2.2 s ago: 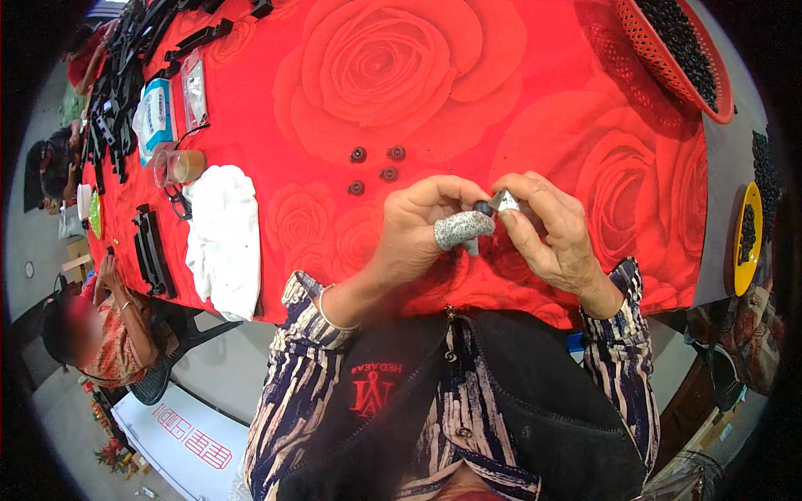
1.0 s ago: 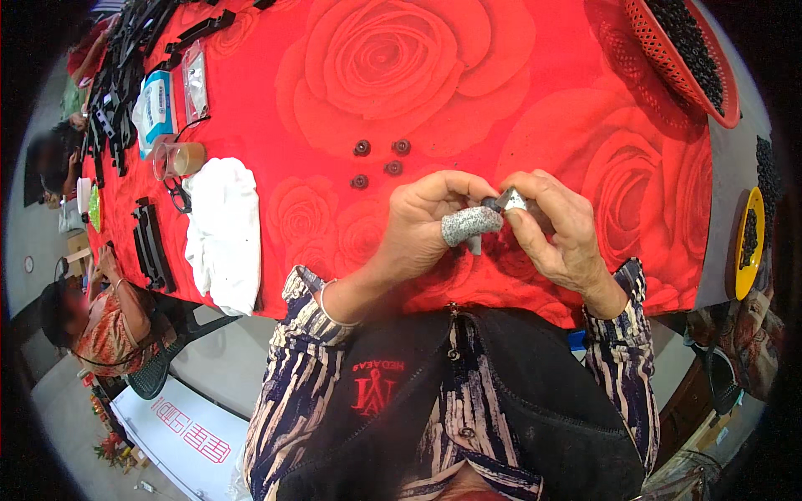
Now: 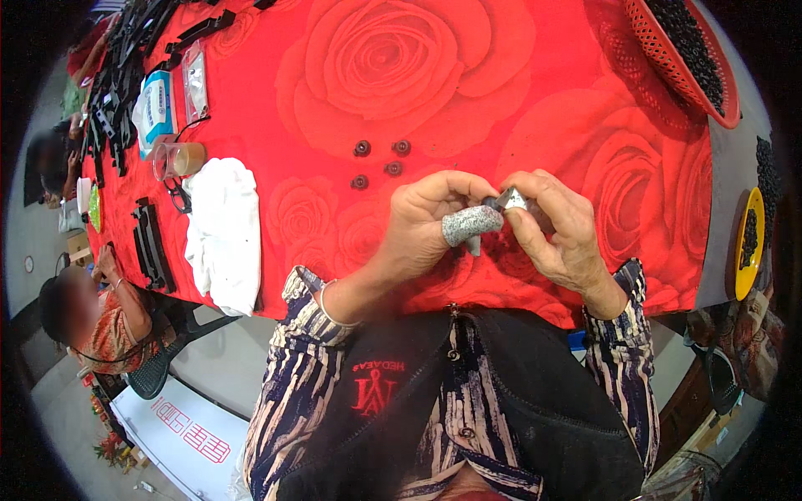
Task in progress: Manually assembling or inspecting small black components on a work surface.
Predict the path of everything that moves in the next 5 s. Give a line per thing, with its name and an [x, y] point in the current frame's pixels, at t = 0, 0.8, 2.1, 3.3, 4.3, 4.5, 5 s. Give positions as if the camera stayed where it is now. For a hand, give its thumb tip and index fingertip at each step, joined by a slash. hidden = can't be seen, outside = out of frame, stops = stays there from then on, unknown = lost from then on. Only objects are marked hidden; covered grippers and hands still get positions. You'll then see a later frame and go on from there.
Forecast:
small white-handled knife: [514, 200] [523, 197] [515, 161] [509, 159] [551, 178] [568, 168] [658, 129]
red plastic basket of black parts: [684, 55] [684, 55] [684, 55] [684, 55] [684, 55] [684, 55] [710, 47]
bunch of four round black parts: [380, 162] [380, 162] [340, 218] hidden hidden hidden hidden
left hand: [487, 218]/[490, 192] [492, 220]/[488, 192] [373, 206]/[360, 196] [320, 295]/[309, 293] [503, 378]/[512, 368] [510, 272]/[523, 260] [447, 152]/[446, 140]
right hand: [512, 212]/[511, 188] [519, 208]/[516, 189] [512, 170]/[507, 155] [510, 166]/[502, 152] [538, 135]/[524, 138] [546, 135]/[532, 139] [686, 90]/[669, 94]

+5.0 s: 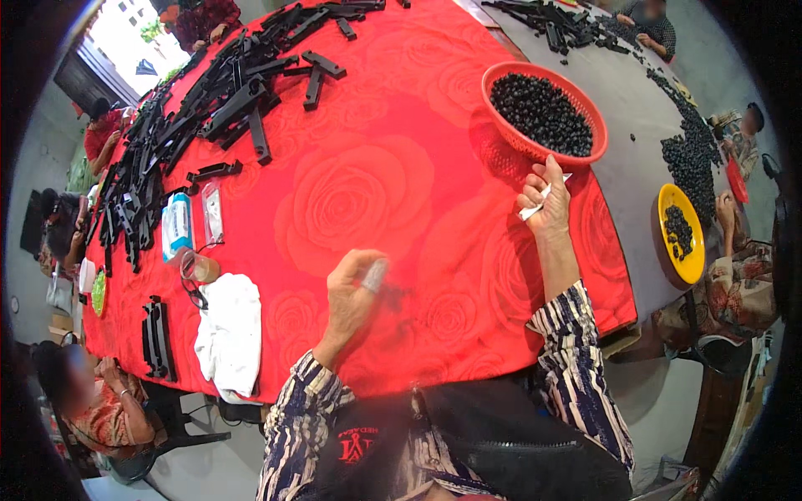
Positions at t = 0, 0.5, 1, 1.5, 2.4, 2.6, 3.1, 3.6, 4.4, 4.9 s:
small white-handled knife: [540, 200] [543, 189] [539, 217] [521, 219] [522, 226] [522, 224] [544, 225] [542, 214] [548, 197] [484, 255]
red plastic basket of black parts: [544, 114] [542, 117] [505, 120] [469, 123] [469, 126] [473, 126] [495, 129] [511, 125] [545, 134] [509, 127]
pile of round black plastic parts: [539, 115] [535, 116] [498, 129] [462, 141] [444, 164] [436, 180] [426, 193] [417, 206] [408, 202] [408, 202]
left hand: [384, 267]/[382, 259] [377, 269]/[376, 263] [364, 265]/[361, 257] [362, 221]/[357, 206] [372, 187]/[369, 165] [378, 184]/[376, 165] unknown
right hand: [551, 158]/[541, 170] [545, 156]/[547, 163] [545, 180]/[545, 183] [534, 176]/[532, 169] [523, 178]/[521, 174] [524, 174]/[524, 170] [538, 179]/[541, 183] [536, 161]/[519, 165] [548, 155]/[529, 159] [476, 219]/[452, 228]

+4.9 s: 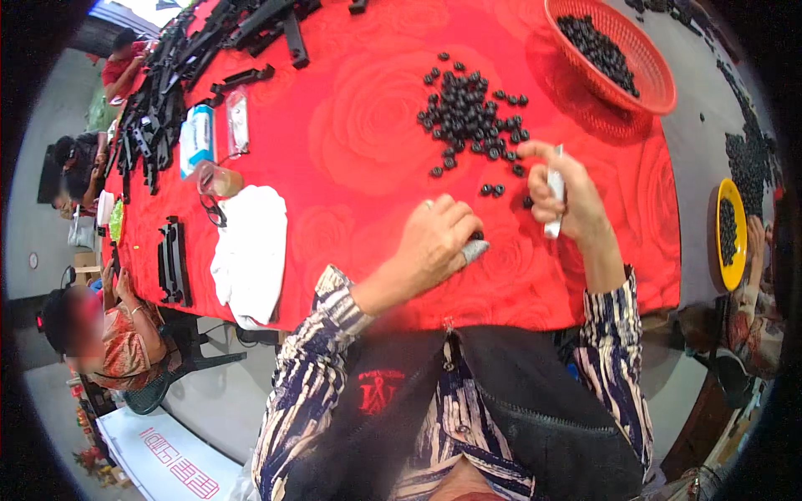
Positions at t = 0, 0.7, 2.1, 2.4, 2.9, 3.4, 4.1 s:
small white-handled knife: [554, 190] [490, 206] [492, 247] [487, 206] [486, 209] [483, 202] [479, 206]
small round black plastic part: [476, 235] [457, 206] [461, 220] [447, 203] [450, 202] [455, 206] [460, 213]
left hand: [481, 244]/[475, 229] [442, 198]/[460, 206] [448, 224]/[458, 212] [446, 212]/[452, 198] [449, 214]/[454, 195] [452, 218]/[456, 197] [459, 227]/[464, 205]
right hand: [551, 148]/[522, 152] [463, 215]/[457, 192] [468, 236]/[468, 208] [481, 226]/[467, 197] [486, 219]/[469, 196] [485, 214]/[483, 196] [481, 215]/[478, 206]

